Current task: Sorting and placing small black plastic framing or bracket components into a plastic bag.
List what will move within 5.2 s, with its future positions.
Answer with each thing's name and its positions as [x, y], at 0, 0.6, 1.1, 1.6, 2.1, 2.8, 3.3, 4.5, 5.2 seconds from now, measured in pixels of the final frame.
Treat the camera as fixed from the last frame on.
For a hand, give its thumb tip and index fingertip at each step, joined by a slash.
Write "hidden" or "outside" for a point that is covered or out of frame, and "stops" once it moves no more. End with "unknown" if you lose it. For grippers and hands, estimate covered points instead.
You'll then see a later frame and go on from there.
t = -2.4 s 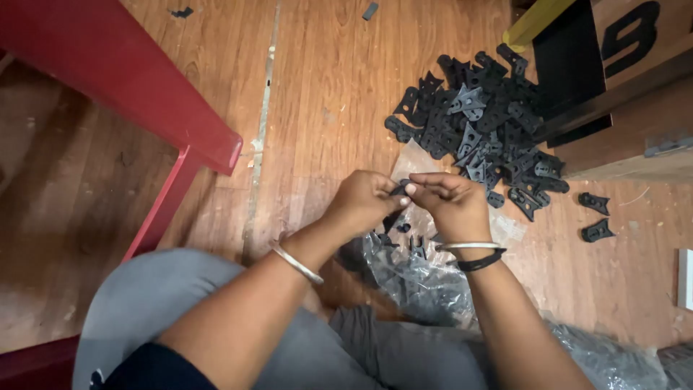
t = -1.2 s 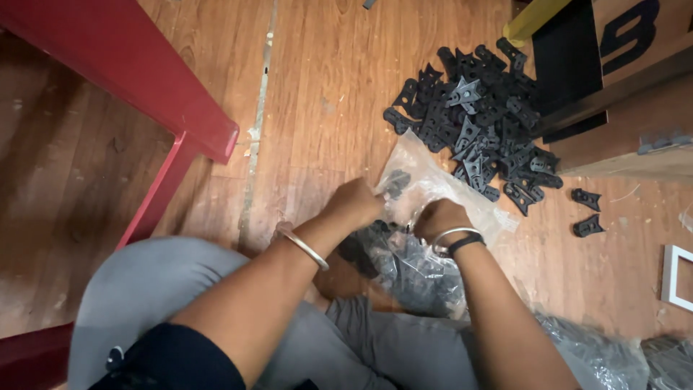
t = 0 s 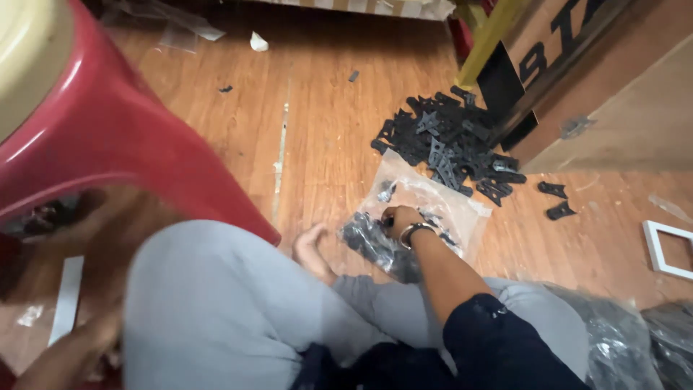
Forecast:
red plastic stool: [92, 125] [157, 187] stops
black plastic bracket: hidden hidden [361, 229] [363, 208] [354, 192] [363, 207] [361, 212] [366, 217] [363, 205]
small black plastic clip: hidden hidden [354, 201] [400, 176] [387, 178] [373, 188] [367, 197] [371, 200] [366, 192]
left hand: [151, 296]/[164, 302] [273, 286]/[268, 258] [354, 219]/[361, 215] [355, 207]/[359, 196] [347, 186]/[365, 192] [360, 209]/[371, 205] [361, 204]/[366, 207] [369, 208]/[374, 211] [358, 196]/[367, 192]
right hand: [388, 233]/[385, 220] [386, 204]/[383, 198] [363, 199]/[355, 187] [412, 174]/[404, 158] [396, 181]/[392, 167] [384, 191]/[377, 180] [376, 200]/[370, 190] [380, 203]/[374, 193] [369, 206]/[369, 206]

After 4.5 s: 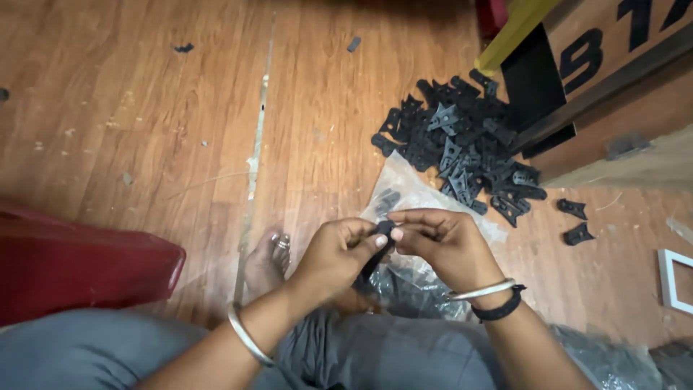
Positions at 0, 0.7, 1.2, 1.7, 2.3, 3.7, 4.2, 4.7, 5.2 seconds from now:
clear plastic bag of black parts: [420, 255] [420, 255] [417, 254] [413, 255] [407, 233] [385, 236] [389, 227] stops
black plastic bracket: [377, 249] [374, 234] [433, 184] hidden hidden hidden hidden hidden hidden
left hand: [382, 238]/[386, 240] [369, 223]/[379, 216] [368, 238]/[359, 227] [358, 273]/[349, 274] [354, 229]/[344, 223] [376, 230]/[353, 200] [386, 331]/[355, 316] [409, 319]/[382, 317] [401, 317]/[384, 307]
right hand: [398, 235]/[390, 219] [383, 238]/[382, 235] [446, 195]/[451, 190] [403, 257]/[403, 251] [371, 289]/[368, 282] [433, 260]/[451, 251] [433, 264]/[445, 258] [440, 239]/[441, 241] [394, 266]/[413, 264]

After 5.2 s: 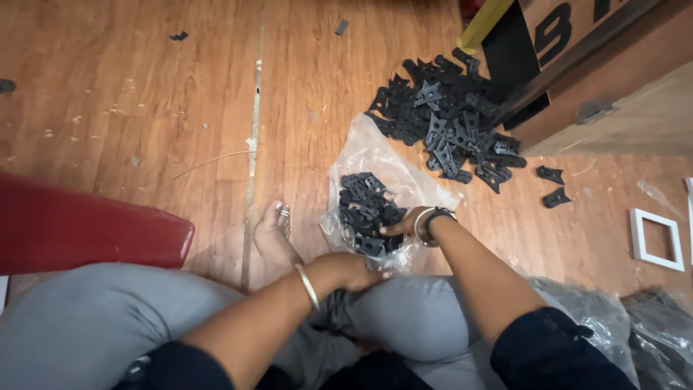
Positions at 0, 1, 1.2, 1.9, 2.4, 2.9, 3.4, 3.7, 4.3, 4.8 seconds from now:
black plastic bracket: hidden [347, 214] [346, 209] [354, 204] [348, 206] [351, 206] [358, 206] [357, 191] hidden hidden
left hand: [391, 277]/[376, 273] [345, 198]/[354, 194] [348, 190]/[355, 194] [348, 185]/[360, 194] [345, 188]/[349, 194] [347, 192]/[346, 196] [355, 205]/[351, 203] [363, 204]/[357, 202] [355, 212]/[338, 190] [345, 199]/[340, 213]
right hand: [385, 237]/[402, 236] [387, 179]/[381, 166] [389, 176]/[377, 166] [368, 185]/[358, 174] [360, 186]/[350, 178] [362, 194]/[354, 187] [365, 199]/[361, 191] [367, 194]/[360, 182] [413, 198]/[425, 202] [373, 208]/[385, 212]

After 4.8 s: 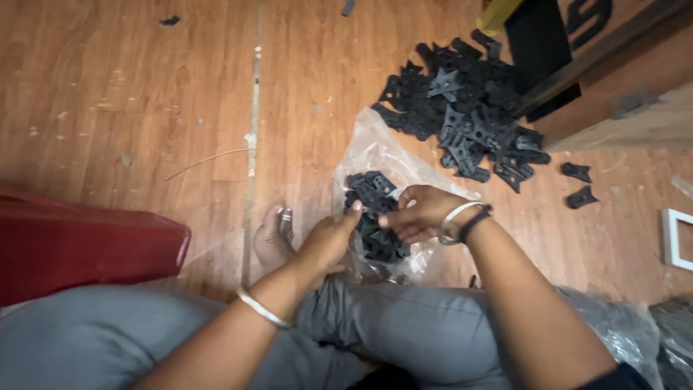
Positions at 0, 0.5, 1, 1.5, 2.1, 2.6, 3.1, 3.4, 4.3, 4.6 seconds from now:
left hand: [358, 210]/[353, 223] [344, 206]/[359, 210] [347, 199]/[361, 207] [353, 201]/[353, 206] [346, 197]/[351, 199] [349, 193]/[354, 201] [360, 200]/[342, 207] [358, 203]/[342, 210] [352, 224]/[352, 214] [358, 213]/[364, 209]
right hand: [390, 217]/[403, 221] [384, 205]/[377, 197] [371, 195]/[357, 183] [368, 201]/[355, 191] [363, 195]/[362, 199] [357, 205]/[371, 212] [426, 177]/[428, 173] [389, 226]/[405, 215] [406, 217]/[402, 217] [394, 216]/[408, 208]

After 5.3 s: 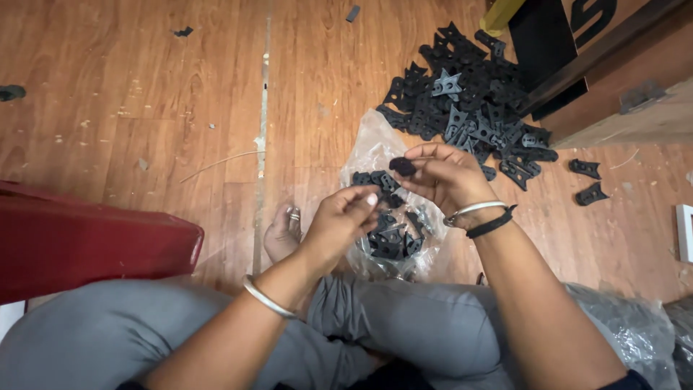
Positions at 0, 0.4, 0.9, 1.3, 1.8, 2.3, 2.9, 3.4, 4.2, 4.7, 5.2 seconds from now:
black plastic bracket: [374, 204] [361, 202] [362, 199] [365, 202] [365, 203] [366, 196] [392, 194] hidden hidden hidden hidden
small black plastic clip: [402, 167] [381, 177] [365, 183] [365, 183] [368, 177] [363, 179] hidden hidden hidden hidden hidden
left hand: [367, 197]/[378, 194] [379, 211]/[375, 198] [378, 204]/[376, 199] [375, 203]/[372, 196] [365, 187]/[367, 191] [365, 189]/[363, 192] [373, 198]/[368, 194] [349, 187]/[325, 185] [350, 206]/[338, 180] [366, 208]/[364, 203] [370, 209]/[381, 201]
right hand: [422, 162]/[413, 155] [393, 183]/[387, 161] [378, 188]/[373, 173] [380, 183]/[376, 172] [385, 181]/[377, 169] [374, 181]/[373, 177] [416, 158]/[413, 152] [388, 208]/[400, 196] [374, 212]/[382, 207] [398, 193]/[388, 172] [411, 186]/[406, 171]

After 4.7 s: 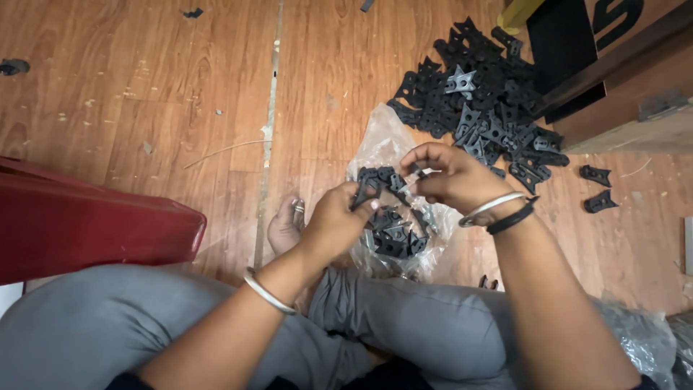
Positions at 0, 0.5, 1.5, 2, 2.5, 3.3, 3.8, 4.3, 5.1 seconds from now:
black plastic bracket: [364, 195] [375, 199] [371, 214] [377, 208] [379, 200] hidden hidden hidden hidden
small black plastic clip: [413, 175] [421, 177] [382, 192] hidden hidden hidden hidden hidden hidden
black plastic bracket: hidden hidden hidden hidden hidden hidden [369, 197] [349, 182] [356, 192]
left hand: [378, 205]/[376, 201] [382, 207]/[394, 200] [371, 191]/[374, 197] [382, 217]/[378, 214] [386, 207]/[372, 213] [372, 196]/[331, 182] [374, 208]/[366, 189] [350, 176]/[357, 173] [350, 171]/[359, 177]
right hand: [412, 192]/[403, 171] [426, 186]/[421, 170] [393, 194]/[390, 185] [387, 208]/[382, 198] [389, 192]/[383, 180] [400, 212]/[394, 200] [381, 190]/[380, 181] [371, 219]/[377, 212] [395, 171]/[389, 151]

